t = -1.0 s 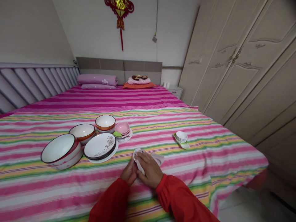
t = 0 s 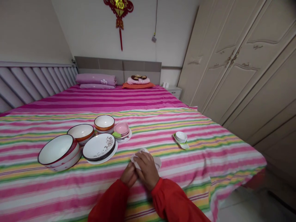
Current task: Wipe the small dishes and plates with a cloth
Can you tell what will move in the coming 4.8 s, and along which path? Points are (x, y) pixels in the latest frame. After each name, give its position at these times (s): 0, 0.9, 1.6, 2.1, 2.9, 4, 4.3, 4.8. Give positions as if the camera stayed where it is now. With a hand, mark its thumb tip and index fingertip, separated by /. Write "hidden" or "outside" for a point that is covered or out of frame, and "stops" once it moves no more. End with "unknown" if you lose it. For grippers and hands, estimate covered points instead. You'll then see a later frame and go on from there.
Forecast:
small white dish: (136, 161) (140, 154) (141, 155) (143, 155) (139, 156) (136, 160) (139, 159) (140, 159)
pale wiping cloth: (149, 158) (150, 164) (150, 162) (151, 160) (147, 162) (137, 158) (143, 157) (144, 160)
left hand: (139, 160)/(140, 153) (136, 158)/(137, 151) (137, 158)/(138, 151) (137, 157)/(137, 150) (135, 157)/(141, 150) (134, 156)/(139, 151) (134, 157)/(139, 149) (140, 163)/(141, 150)
right hand: (138, 165)/(134, 157) (143, 173)/(140, 161) (145, 167)/(140, 155) (151, 153)/(148, 151) (143, 169)/(136, 161) (139, 162)/(132, 159) (144, 154)/(141, 153) (144, 157)/(142, 157)

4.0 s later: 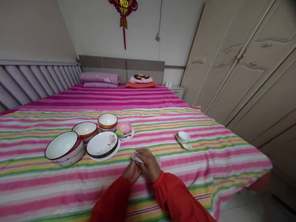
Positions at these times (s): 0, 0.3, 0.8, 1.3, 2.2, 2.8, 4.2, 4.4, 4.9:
small white dish: (138, 158) (141, 157) (142, 158) (141, 157) (142, 156) hidden (184, 134) stops
pale wiping cloth: (139, 157) (144, 156) (145, 158) (142, 157) (150, 180) hidden (161, 159) stops
left hand: (135, 154)/(141, 150) (136, 155)/(141, 148) (141, 162)/(142, 149) (137, 157)/(141, 148) (134, 155)/(142, 149) (136, 153)/(145, 151) (129, 134)/(124, 129) (126, 134)/(120, 131) (123, 130)/(120, 128)
right hand: (141, 161)/(134, 157) (145, 153)/(143, 152) (146, 156)/(144, 156) (144, 159)/(139, 157) (145, 159)/(149, 166) unknown

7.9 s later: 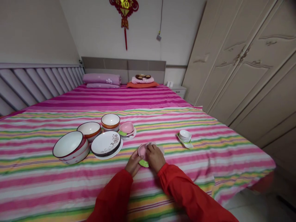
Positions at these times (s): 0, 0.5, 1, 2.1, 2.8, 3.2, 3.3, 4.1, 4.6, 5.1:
pale wiping cloth: (156, 150) (144, 152) (143, 150) (137, 154) (151, 161) (147, 161) (142, 165) (147, 149) (147, 162) (146, 152)
left hand: (144, 157)/(143, 144) (141, 151)/(140, 144) (141, 152)/(141, 144) (146, 160)/(143, 150) (144, 157)/(140, 144) (140, 151)/(141, 147) stops
right hand: (147, 154)/(145, 152) (143, 154)/(139, 148) (144, 153)/(141, 150) (139, 158)/(133, 157) (153, 151)/(156, 153) (148, 158)/(147, 155) (144, 163)/(140, 160) (148, 154)/(144, 151) (149, 151)/(148, 148) (149, 156)/(145, 155)

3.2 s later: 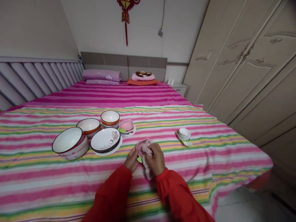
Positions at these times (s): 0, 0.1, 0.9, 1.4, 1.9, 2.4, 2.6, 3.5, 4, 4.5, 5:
pale wiping cloth: (147, 157) (142, 161) (147, 146) (146, 159) (146, 149) (145, 156) (147, 155) (149, 159) (151, 146) (138, 149) (149, 154)
left hand: (140, 148)/(141, 144) (138, 147)/(140, 145) (142, 148)/(142, 142) (141, 148)/(143, 143) (140, 148)/(143, 144) (140, 148)/(142, 146) (138, 147)/(144, 147) (141, 154)/(143, 144) (143, 155)/(143, 147) unknown
right hand: (148, 155)/(147, 152) (143, 159)/(140, 156) (147, 151)/(144, 148) (148, 148)/(148, 145) (149, 153)/(145, 151) (149, 160)/(143, 156) (147, 158)/(143, 157) (150, 147)/(149, 146) (151, 144)/(149, 140) (133, 159)/(131, 154) (150, 152)/(148, 147)

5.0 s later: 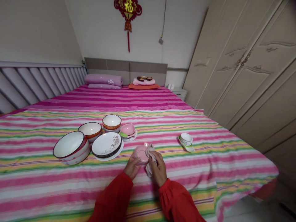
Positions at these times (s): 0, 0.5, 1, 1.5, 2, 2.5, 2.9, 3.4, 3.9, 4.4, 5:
pale wiping cloth: (150, 159) (154, 162) (150, 152) (148, 165) (145, 150) (147, 155) (144, 162) (146, 151) (144, 151) (140, 168) (148, 154)
left hand: (141, 157)/(140, 147) (141, 157)/(143, 147) (140, 157)/(144, 153) (134, 149)/(141, 146) (138, 151)/(141, 146) (137, 152)/(142, 148) (137, 153)/(140, 150) (139, 153)/(142, 148) (139, 153)/(141, 146) (134, 150)/(144, 149) (136, 150)/(139, 144)
right hand: (151, 158)/(149, 152) (151, 151)/(153, 148) (147, 150)/(145, 147) (146, 175)/(143, 163) (145, 161)/(141, 149) (149, 166)/(143, 157) (145, 170)/(138, 160) (149, 157)/(144, 148) (145, 152)/(140, 146) (141, 175)/(136, 166) (150, 153)/(146, 147)

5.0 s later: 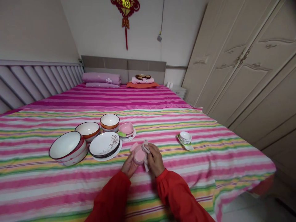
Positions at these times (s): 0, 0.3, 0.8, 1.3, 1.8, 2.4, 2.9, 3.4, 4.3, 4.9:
pale wiping cloth: (147, 154) (151, 169) (142, 158) (138, 154) (137, 158) (145, 158) (142, 150) (142, 171) (146, 165) (145, 164)
left hand: (135, 150)/(138, 144) (134, 149)/(138, 144) (132, 149)/(143, 147) stops
right hand: (149, 152)/(144, 147) (150, 155)/(149, 152) (140, 158)/(139, 158) (141, 160)/(135, 153) (138, 161)/(132, 154) (150, 151)/(144, 148) (143, 152)/(138, 143) (147, 166)/(140, 165) (151, 163)/(146, 162) (148, 159)/(147, 155)

